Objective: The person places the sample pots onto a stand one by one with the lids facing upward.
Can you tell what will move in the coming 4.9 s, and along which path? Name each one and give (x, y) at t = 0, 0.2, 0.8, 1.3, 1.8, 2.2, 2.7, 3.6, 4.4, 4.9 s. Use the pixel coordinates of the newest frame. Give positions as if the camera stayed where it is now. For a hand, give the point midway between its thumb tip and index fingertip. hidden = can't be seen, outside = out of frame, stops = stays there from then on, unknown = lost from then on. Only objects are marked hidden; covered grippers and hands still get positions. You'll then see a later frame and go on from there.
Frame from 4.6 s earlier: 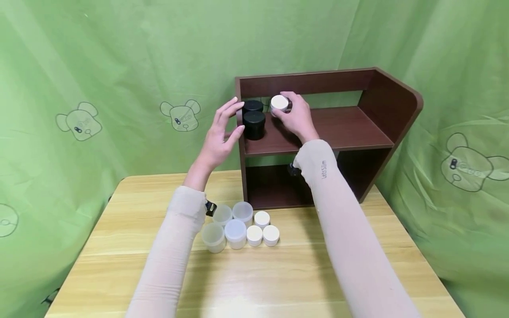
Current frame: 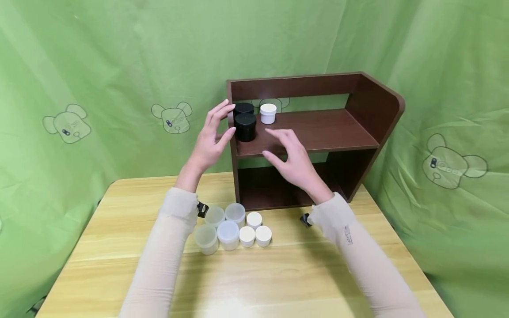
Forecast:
small white lidded pot: (263, 235) (263, 235) (263, 235) (263, 235) (263, 235) (264, 234) (263, 234) (266, 223) (270, 192) (273, 167)
right hand: (277, 142) (277, 155) (272, 193) (272, 218) (273, 230) (273, 233) (273, 233) (276, 221) (279, 191) (284, 167)

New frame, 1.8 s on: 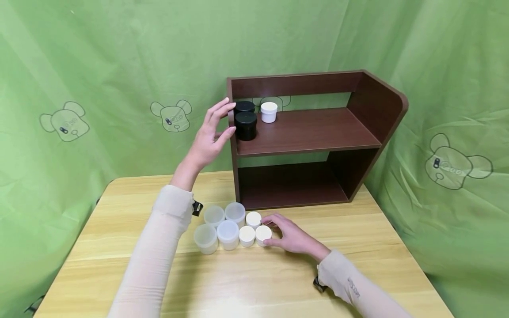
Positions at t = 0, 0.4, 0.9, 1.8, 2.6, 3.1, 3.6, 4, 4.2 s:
small white lidded pot: (263, 235) (264, 235) (264, 234) (266, 223) (270, 192) (274, 167) (277, 143) (280, 125) (283, 117)
right hand: (274, 230) (273, 233) (273, 233) (276, 221) (280, 191) (285, 166) (287, 142) (290, 123) (293, 116)

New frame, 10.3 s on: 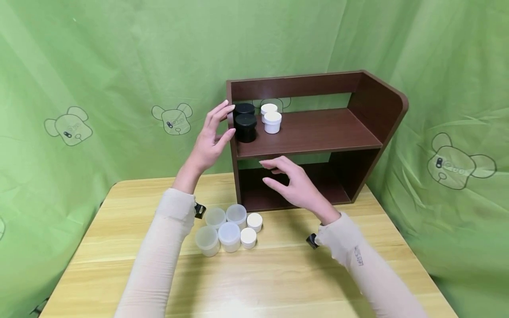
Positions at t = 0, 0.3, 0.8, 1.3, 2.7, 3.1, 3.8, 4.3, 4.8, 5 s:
small white lidded pot: (254, 222) (254, 222) (254, 222) (254, 222) (258, 217) (259, 208) (266, 185) (283, 157) (292, 125) (293, 114)
right hand: (274, 172) (270, 186) (267, 207) (266, 217) (267, 216) (269, 207) (277, 185) (295, 157) (302, 125) (304, 113)

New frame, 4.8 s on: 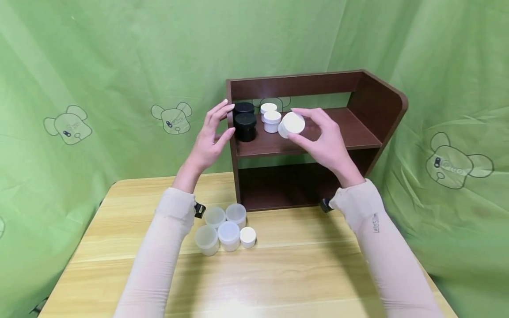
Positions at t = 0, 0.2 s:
right hand: (302, 124) (303, 113)

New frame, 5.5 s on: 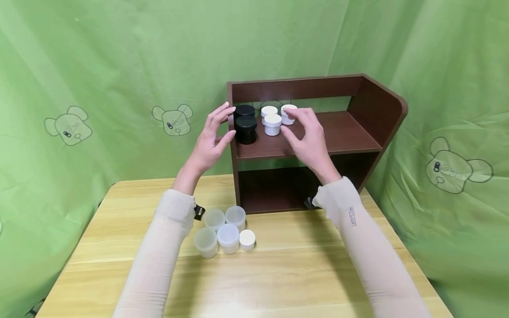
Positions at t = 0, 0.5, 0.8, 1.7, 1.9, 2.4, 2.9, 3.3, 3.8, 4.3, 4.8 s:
small white lidded pot: (247, 239) (247, 239) (247, 239) (247, 239) (247, 239) (249, 236) (250, 226) (254, 211) (264, 180) (276, 149) (286, 131)
right hand: (294, 120) (273, 169) (264, 197) (256, 237) (255, 237) (257, 234) (258, 226) (261, 210) (271, 178) (284, 147) (294, 128)

